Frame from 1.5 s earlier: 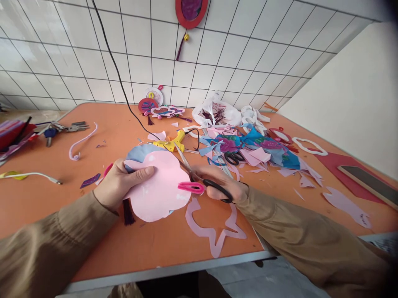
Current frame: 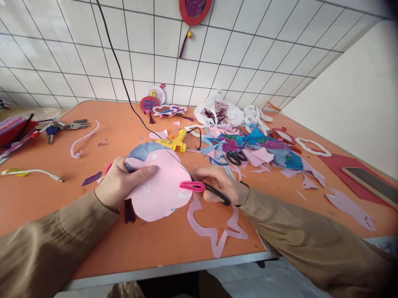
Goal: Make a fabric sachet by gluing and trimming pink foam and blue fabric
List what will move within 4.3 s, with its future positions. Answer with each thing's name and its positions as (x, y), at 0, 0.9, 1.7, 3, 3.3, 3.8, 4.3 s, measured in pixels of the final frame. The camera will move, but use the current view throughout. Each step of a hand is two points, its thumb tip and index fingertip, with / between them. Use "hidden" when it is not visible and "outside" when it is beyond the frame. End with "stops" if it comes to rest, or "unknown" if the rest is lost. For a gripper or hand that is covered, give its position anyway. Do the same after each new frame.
pink foam and blue fabric sachet: (160, 183) (161, 183) (160, 183) (162, 183) (165, 183) stops
left hand: (160, 167)/(154, 177) (161, 166)/(157, 176) (162, 166)/(156, 176) (163, 168)/(159, 176) (165, 169)/(163, 175) (167, 170)/(166, 174) (168, 171)/(166, 175)
right hand: (203, 200)/(193, 189) (202, 196)/(189, 188) (207, 200)/(194, 192) (202, 195)/(190, 188) (201, 193)/(184, 184) (194, 193)/(180, 180) (193, 195)/(180, 179)

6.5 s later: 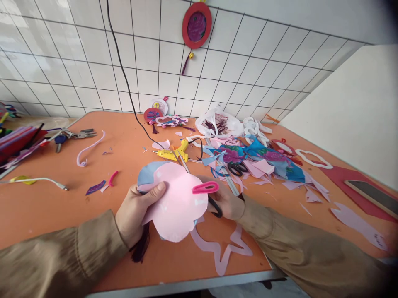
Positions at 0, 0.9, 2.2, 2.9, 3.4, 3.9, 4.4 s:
pink foam and blue fabric sachet: (174, 199) (175, 200) (176, 209) (174, 205) (174, 205) (172, 204) (167, 210)
black-handled scissors: (209, 199) (209, 199) (205, 175) (212, 166) (214, 164) (207, 170) (205, 185)
left hand: (172, 183)/(171, 188) (174, 184)/(171, 189) (179, 194)/(173, 204) (177, 189)/(169, 200) (178, 189)/(168, 201) (174, 184)/(167, 199) (175, 187)/(163, 203)
right hand: (200, 207)/(185, 195) (198, 206)/(183, 193) (194, 196)/(196, 180) (198, 188)/(202, 170) (201, 181)/(203, 168) (206, 187)/(197, 174) (211, 201)/(191, 189)

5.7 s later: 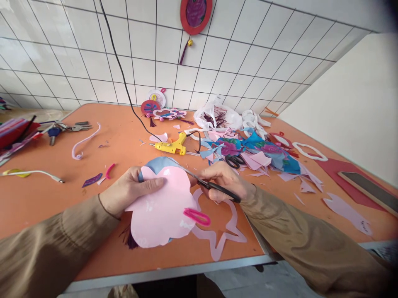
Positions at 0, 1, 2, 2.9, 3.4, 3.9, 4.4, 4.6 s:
pink foam and blue fabric sachet: (162, 204) (163, 204) (162, 204) (155, 204) (151, 203) stops
left hand: (170, 181)/(159, 198) (171, 180)/(161, 198) (170, 182)/(160, 199) (163, 183)/(154, 199) (162, 186)/(147, 203) (159, 189)/(148, 203) (159, 190)/(142, 204) (158, 191)/(142, 203)
right hand: (205, 196)/(186, 187) (208, 197)/(192, 192) (204, 200)/(192, 193) (203, 201)/(198, 196) (204, 204)/(198, 199) (210, 205)/(198, 201) stops

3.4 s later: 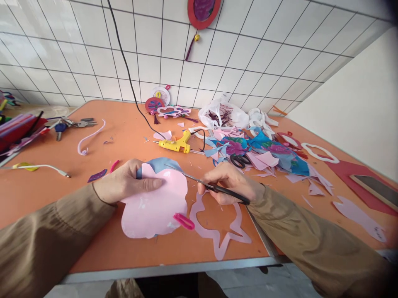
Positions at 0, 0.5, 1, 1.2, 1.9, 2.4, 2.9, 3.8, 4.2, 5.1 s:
pink foam and blue fabric sachet: (155, 199) (156, 200) (155, 200) (154, 199) (155, 199) (154, 199) (151, 200) (150, 201) (150, 200) (158, 192)
black-handled scissors: (210, 186) (210, 189) (208, 188) (209, 189) (209, 190) (208, 190) (207, 190) (213, 192) (200, 177) (198, 185)
left hand: (166, 183)/(151, 199) (164, 187)/(152, 200) (163, 187)/(147, 201) (163, 188)/(146, 200) (164, 194)/(147, 200) (162, 193)/(140, 197) (158, 190)/(144, 198) (158, 190)/(145, 199) (159, 187)/(151, 191) (167, 179)/(159, 185)
right hand: (208, 203)/(202, 197) (216, 204)/(202, 200) (215, 203)/(202, 199) (213, 205)/(203, 201) (218, 205)/(203, 201) (211, 203)/(203, 201) (212, 204)/(203, 201) (233, 205)/(211, 206) (203, 179)/(198, 175) unknown

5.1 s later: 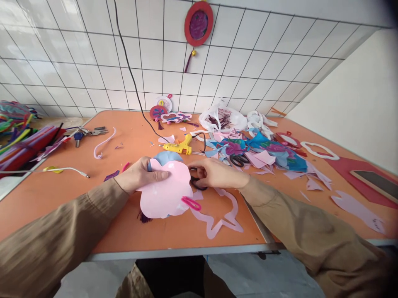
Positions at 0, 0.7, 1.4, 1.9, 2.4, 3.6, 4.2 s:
pink foam and blue fabric sachet: (166, 186) (169, 192) (185, 162) (186, 155) (181, 162) (176, 179) (175, 184)
left hand: (173, 175)/(167, 181) (177, 182)/(165, 187) (157, 146)/(157, 168) (171, 180)/(186, 165) (159, 153)/(173, 156) (174, 168)/(170, 177) (173, 169)/(166, 179)

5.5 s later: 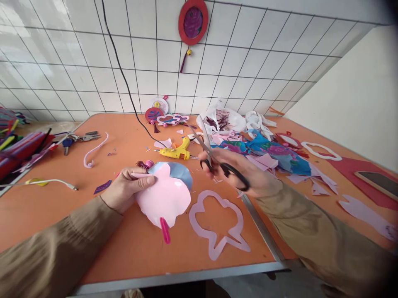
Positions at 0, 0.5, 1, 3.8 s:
pink foam and blue fabric sachet: (164, 194) (158, 185) (159, 186) (163, 192)
black-handled scissors: (213, 161) (226, 192) (220, 192) (212, 198)
left hand: (157, 177)/(143, 190) (147, 172)/(145, 179) (149, 172)/(148, 178) (155, 177)/(145, 189)
right hand: (222, 179)/(203, 162) (245, 219)/(222, 204) (222, 208)/(211, 201) (213, 223)/(201, 206)

